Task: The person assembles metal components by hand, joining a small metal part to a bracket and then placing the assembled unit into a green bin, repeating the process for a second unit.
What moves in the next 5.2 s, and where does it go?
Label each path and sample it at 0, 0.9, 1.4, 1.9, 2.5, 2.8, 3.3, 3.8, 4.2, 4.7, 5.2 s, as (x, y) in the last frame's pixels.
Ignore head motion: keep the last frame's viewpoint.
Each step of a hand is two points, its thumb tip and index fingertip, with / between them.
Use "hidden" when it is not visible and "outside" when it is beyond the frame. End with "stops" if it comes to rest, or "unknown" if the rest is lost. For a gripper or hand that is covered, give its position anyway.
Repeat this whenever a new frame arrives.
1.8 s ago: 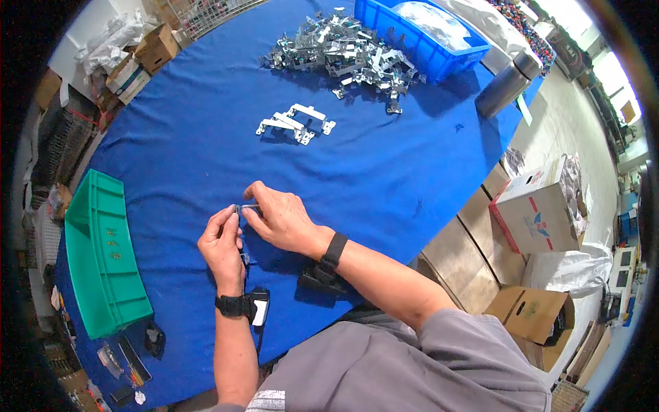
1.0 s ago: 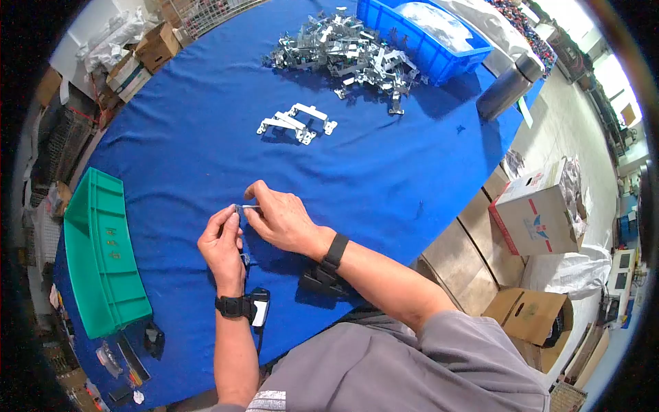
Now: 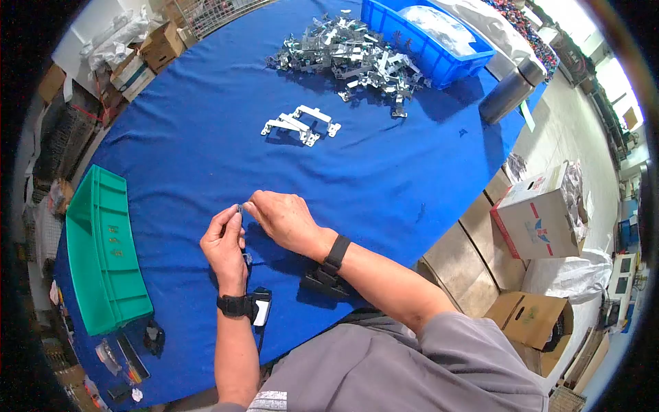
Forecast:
thin metal pin: (245, 205) (254, 207) (254, 207) (246, 205) (253, 208) (252, 207) (239, 203) (249, 192) (244, 209) (248, 202) (248, 203)
left hand: (236, 215)/(235, 206) (238, 216)/(237, 208) (238, 216)/(237, 207) (238, 216)/(236, 207) (236, 214)/(235, 205) (237, 214)/(236, 206) (240, 215)/(233, 200) (202, 218)/(232, 199) (207, 219)/(218, 203) (222, 212)/(233, 204) (231, 214)/(237, 204)
right hand: (250, 208)/(258, 202) (250, 210)/(258, 205) (252, 210)/(259, 202) (249, 212)/(257, 201) (247, 207)/(258, 203) (248, 208)/(257, 203) (245, 204)/(250, 198) (254, 193)/(259, 193) (249, 207)/(258, 206) stops

